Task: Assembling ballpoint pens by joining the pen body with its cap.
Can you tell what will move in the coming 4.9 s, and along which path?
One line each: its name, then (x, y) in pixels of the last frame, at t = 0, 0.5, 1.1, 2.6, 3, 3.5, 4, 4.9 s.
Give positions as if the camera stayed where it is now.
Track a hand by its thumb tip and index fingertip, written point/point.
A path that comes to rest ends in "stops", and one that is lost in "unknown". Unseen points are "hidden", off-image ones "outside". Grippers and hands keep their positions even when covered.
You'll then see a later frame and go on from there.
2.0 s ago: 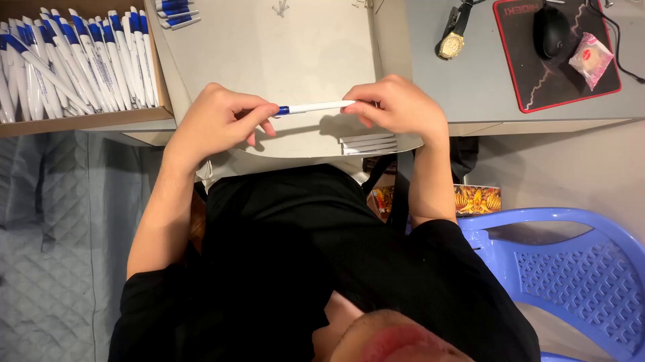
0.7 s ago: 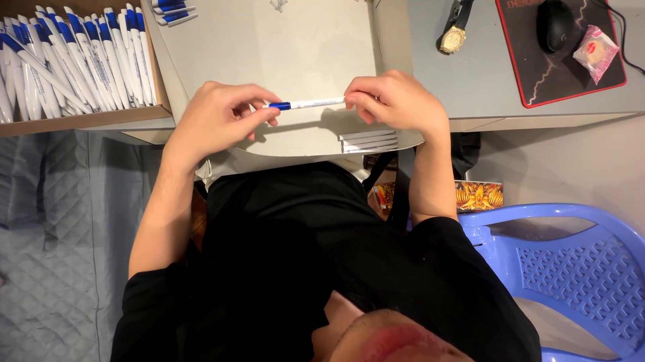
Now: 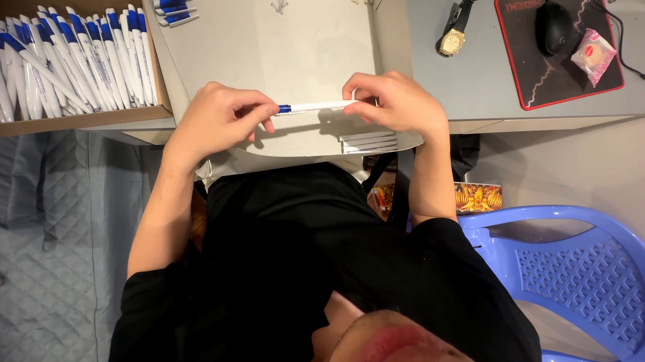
left hand: (269, 110)/(276, 123) (275, 121)/(281, 106) (272, 116)/(282, 108) (275, 120)/(284, 97) (275, 115)/(283, 107) (271, 114)/(281, 114) (271, 109)/(277, 125) (275, 115)/(282, 108)
right hand: (349, 108)/(349, 103) (350, 102)/(348, 100) (350, 95)/(351, 108) (352, 95)/(351, 105) (352, 95)/(352, 109) (350, 101)/(351, 105) (350, 109)/(351, 101) (352, 94)/(352, 109)

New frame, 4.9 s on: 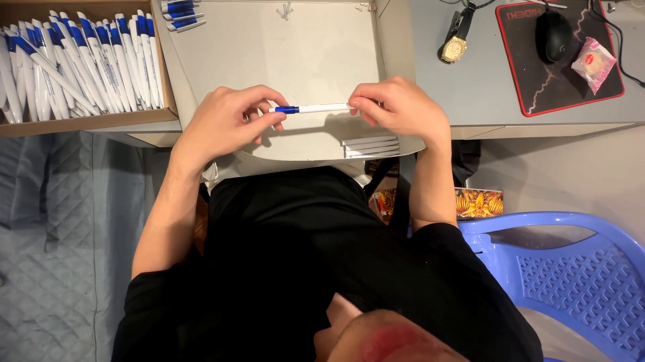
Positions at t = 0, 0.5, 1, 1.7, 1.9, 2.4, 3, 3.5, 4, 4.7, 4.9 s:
left hand: (279, 118)/(286, 111) (277, 116)/(284, 116) (279, 115)/(284, 120) (280, 121)/(287, 107) (278, 120)/(286, 109) (278, 120)/(286, 114) (276, 117)/(284, 124) (279, 121)/(285, 107) (282, 110)/(291, 106) (279, 98)/(289, 107) (279, 101)/(287, 112)
right hand: (355, 99)/(355, 114) (354, 105)/(355, 110) (353, 113)/(355, 106) (354, 100)/(354, 115) (352, 104)/(354, 114) (352, 106)/(354, 112) (351, 113)/(353, 109) (355, 101)/(355, 112) (354, 106)/(354, 103) (353, 101)/(351, 90) (349, 102)/(342, 93)

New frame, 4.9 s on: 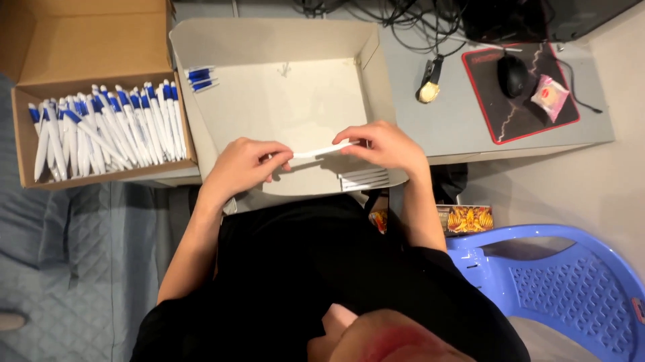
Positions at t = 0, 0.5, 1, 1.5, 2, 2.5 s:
blue and white pen cap: (297, 155) (295, 157) (294, 159) (293, 156) (283, 150) (271, 141)
left hand: (286, 157)/(292, 164) (284, 157)/(291, 167) (283, 159)/(289, 169) (282, 160)/(289, 164) (280, 152)/(291, 149) (271, 148)/(275, 140)

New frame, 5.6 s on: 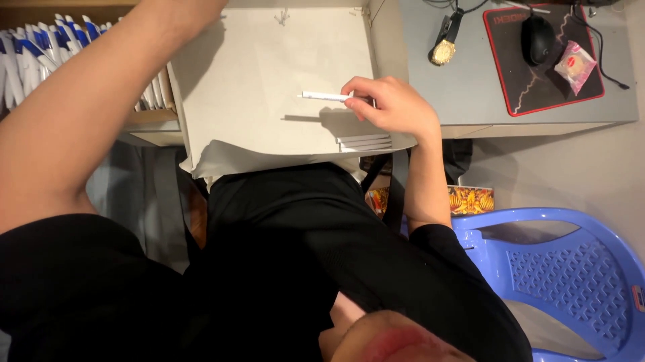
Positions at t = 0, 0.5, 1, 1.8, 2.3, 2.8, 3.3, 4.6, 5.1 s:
thin white ink refill: hidden hidden hidden hidden hidden (294, 108) (294, 105) (242, 144) hidden
right hand: (351, 100)/(344, 101) (352, 102)/(344, 103) (352, 103)/(343, 105) (351, 102)/(345, 101) (314, 121)/(315, 103) (313, 105)/(313, 108) (307, 104)/(309, 107) unknown

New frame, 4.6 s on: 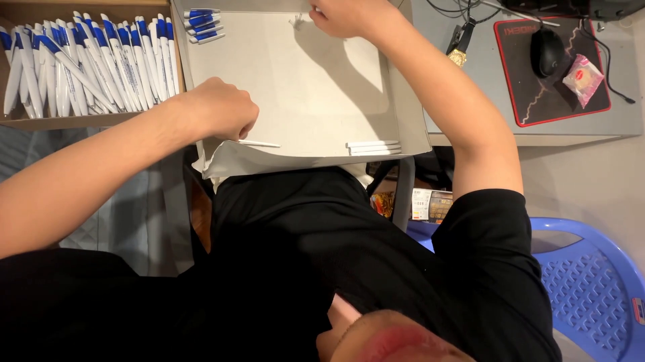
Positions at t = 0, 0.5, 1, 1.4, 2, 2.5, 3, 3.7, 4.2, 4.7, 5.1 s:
white pen with blue cap: hidden hidden hidden hidden hidden hidden (158, 61) (149, 24) (206, 22) (282, 79) (285, 81)
left hand: (217, 120)/(225, 135) (220, 135)/(223, 145) (240, 109)/(237, 121) (139, 7)/(122, 16) (180, 40)/(156, 41) (168, 37)/(154, 59) (161, 36)/(155, 54) (130, 10)/(135, 16) (185, 11)/outside (268, 78)/(264, 66) (269, 82)/(263, 69)

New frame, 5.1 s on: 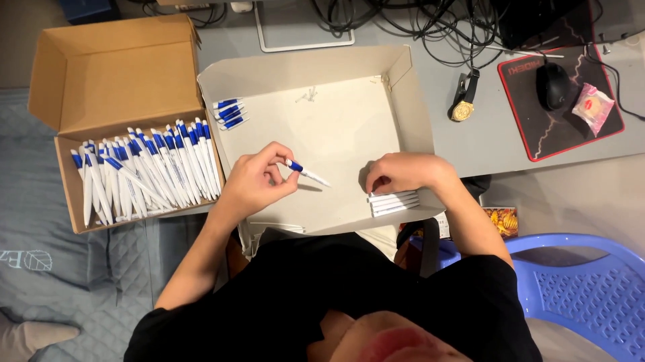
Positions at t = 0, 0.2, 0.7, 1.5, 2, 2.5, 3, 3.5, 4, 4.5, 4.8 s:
white pen with blue cap: (307, 173) (307, 172) (312, 181) (332, 183) (333, 180) (331, 168) (333, 169) (331, 174) (331, 172) (328, 172) (327, 167)
left hand: (294, 176)/(287, 166) (294, 177)/(287, 166) (300, 190)/(291, 179) (311, 201)/(308, 196) (313, 193)/(310, 186) (305, 181)/(310, 166) (310, 181)/(315, 169) (311, 189)/(313, 177) (308, 186)/(312, 174) (306, 185)/(311, 169) (303, 182)/(306, 169)
right hand: (377, 195)/(371, 195) (377, 196)/(372, 196) (378, 203)/(374, 204) (368, 186)/(364, 180) (370, 182)/(368, 184) (373, 166)/(373, 174) (365, 170)/(371, 172) (361, 172)/(363, 173) (361, 171)/(364, 173) (360, 170)/(365, 174) (362, 163)/(361, 167)

